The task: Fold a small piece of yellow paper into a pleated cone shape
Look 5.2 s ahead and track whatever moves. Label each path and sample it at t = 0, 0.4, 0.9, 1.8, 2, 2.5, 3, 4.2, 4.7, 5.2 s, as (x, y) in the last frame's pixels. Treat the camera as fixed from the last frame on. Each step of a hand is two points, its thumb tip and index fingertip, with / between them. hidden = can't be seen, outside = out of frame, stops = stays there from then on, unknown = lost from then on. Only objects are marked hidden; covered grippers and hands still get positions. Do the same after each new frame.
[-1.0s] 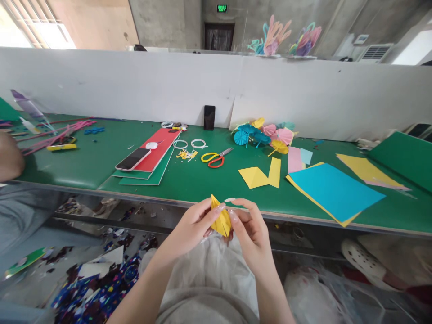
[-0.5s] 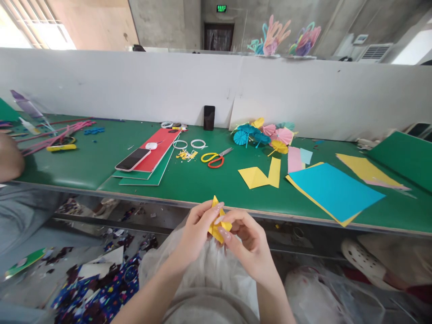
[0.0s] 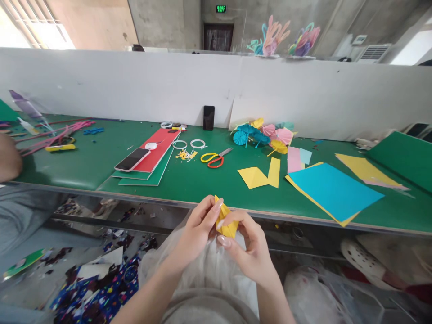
small folded yellow paper cone: (224, 219) (222, 220) (224, 220) (220, 222) (226, 219) (224, 217) (225, 210) (225, 205) stops
left hand: (221, 203)/(215, 219) (220, 205)/(212, 221) (224, 211)/(218, 221) (210, 196)/(216, 216) (226, 210)/(222, 222) (219, 205)/(220, 215) (222, 208)/(226, 197) (224, 210)/(227, 191) (225, 209)/(227, 188) (222, 207)/(229, 196)
right hand: (218, 236)/(223, 230) (229, 215)/(229, 200) (232, 214)/(229, 198) (229, 222)/(227, 206) (234, 214)/(228, 206) (229, 231)/(222, 207) (234, 217)/(226, 198) (233, 217)/(228, 197) (233, 215)/(228, 198) (232, 218)/(226, 199)

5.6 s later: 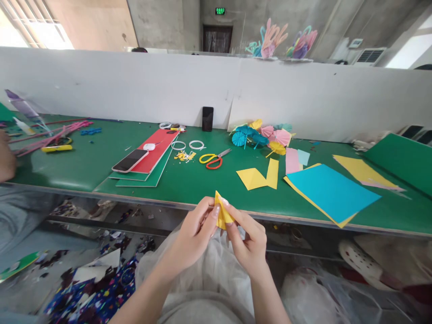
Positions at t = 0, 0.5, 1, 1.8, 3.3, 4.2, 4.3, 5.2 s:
small folded yellow paper cone: (222, 212) (220, 211) (222, 214) (227, 215) (222, 229) (221, 230) (220, 230) (218, 222)
left hand: (218, 209)/(225, 214) (215, 206)/(219, 221) (220, 208)/(221, 215) (204, 197)/(214, 201) (221, 213)/(211, 220) (218, 209)/(205, 224) (217, 209)/(203, 224) (215, 223)/(214, 220)
right hand: (231, 221)/(224, 203) (226, 227)/(220, 203) (220, 237)/(222, 202) (221, 220)/(221, 227) (214, 234)/(217, 240) (211, 227)/(215, 240) (209, 230)/(215, 240) (222, 209)/(222, 228)

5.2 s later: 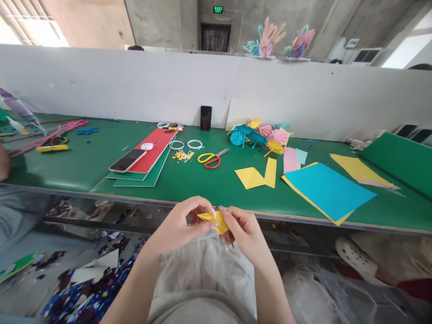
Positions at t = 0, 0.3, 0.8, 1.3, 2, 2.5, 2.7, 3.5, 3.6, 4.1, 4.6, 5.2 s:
small folded yellow paper cone: (216, 221) (216, 223) (216, 223) (215, 222) (218, 224) (219, 221) (218, 218) (224, 209) (226, 205) (213, 200) (210, 202) (217, 204)
left hand: (213, 223)/(212, 220) (215, 222)/(211, 219) (215, 216)/(211, 217) (216, 212)/(212, 215) (217, 221)/(213, 218) (212, 211)/(213, 202) (206, 203)/(207, 190) (193, 191)/(195, 188) (204, 200)/(208, 200) (210, 200)/(211, 217) (213, 200)/(211, 216) (217, 206)/(218, 221)
right hand: (220, 209)/(220, 227) (219, 210)/(223, 229) (219, 209)/(218, 226) (219, 212)/(213, 225) (222, 211)/(215, 227) (215, 219)/(218, 228) (218, 215)/(221, 227) (225, 209)/(224, 218) (227, 207)/(223, 215) (216, 221)/(211, 195) (211, 229)/(209, 199) (226, 210)/(218, 205)

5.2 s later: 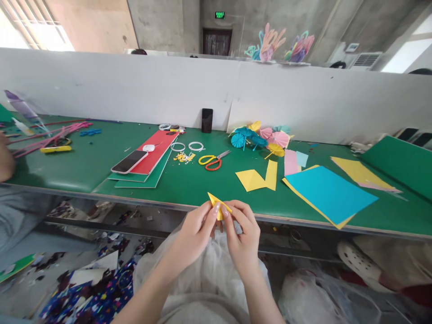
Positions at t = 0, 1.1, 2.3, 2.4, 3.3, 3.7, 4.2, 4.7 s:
small folded yellow paper cone: (218, 206) (218, 212) (221, 220) (221, 223) (223, 220) (221, 221) (221, 221) (216, 216)
left hand: (218, 208)/(219, 223) (220, 211)/(227, 215) (216, 226)/(219, 220) (215, 229)/(217, 228) (217, 218)/(210, 215) (216, 216)/(209, 211) (217, 214)/(210, 208) (211, 207)/(204, 201)
right hand: (227, 212)/(219, 207) (231, 211)/(211, 207) (223, 211)/(217, 221) (222, 213)/(216, 224) (212, 232)/(210, 224) (212, 228)/(211, 228) (211, 225)/(211, 229) (211, 234)/(208, 228)

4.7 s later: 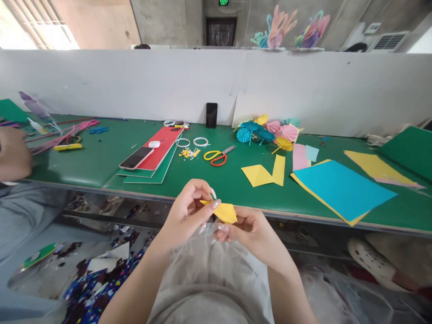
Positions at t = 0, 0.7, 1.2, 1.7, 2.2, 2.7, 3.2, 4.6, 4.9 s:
small folded yellow paper cone: (222, 211) (224, 210) (218, 204) (227, 215) (228, 219) (230, 224) (229, 226) (232, 219) (228, 201)
left hand: (217, 202)/(210, 196) (220, 204)/(214, 197) (216, 200)/(206, 192) (226, 212)/(220, 193) (222, 216)/(219, 218) (222, 216)/(217, 221) (223, 217)/(214, 225) (226, 199)/(219, 208) (222, 183)/(219, 194)
right hand: (218, 229)/(215, 222) (219, 220)/(218, 225) (218, 224)/(221, 226) (214, 230)/(217, 230) (218, 242)/(218, 221) (217, 235)/(221, 236) (217, 236)/(220, 237) (219, 221)/(222, 225) (216, 201)/(220, 209)

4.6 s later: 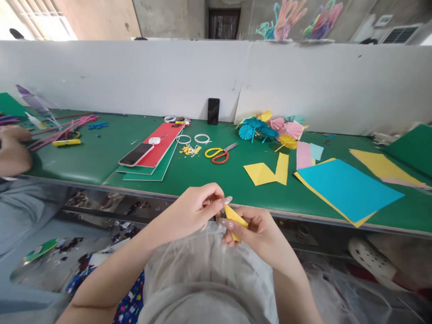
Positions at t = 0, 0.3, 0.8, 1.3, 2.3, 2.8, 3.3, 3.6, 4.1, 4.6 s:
small folded yellow paper cone: (234, 221) (230, 201) (226, 170) (219, 164) (221, 169) stops
left hand: (229, 199)/(221, 209) (225, 182)/(220, 194) (225, 164)/(219, 169) (220, 161)/(215, 163) (222, 167)/(216, 167) stops
right hand: (221, 224)/(224, 227) (218, 201)/(221, 210) (219, 170)/(219, 176) (214, 162)/(214, 169) (214, 167)/(215, 174) stops

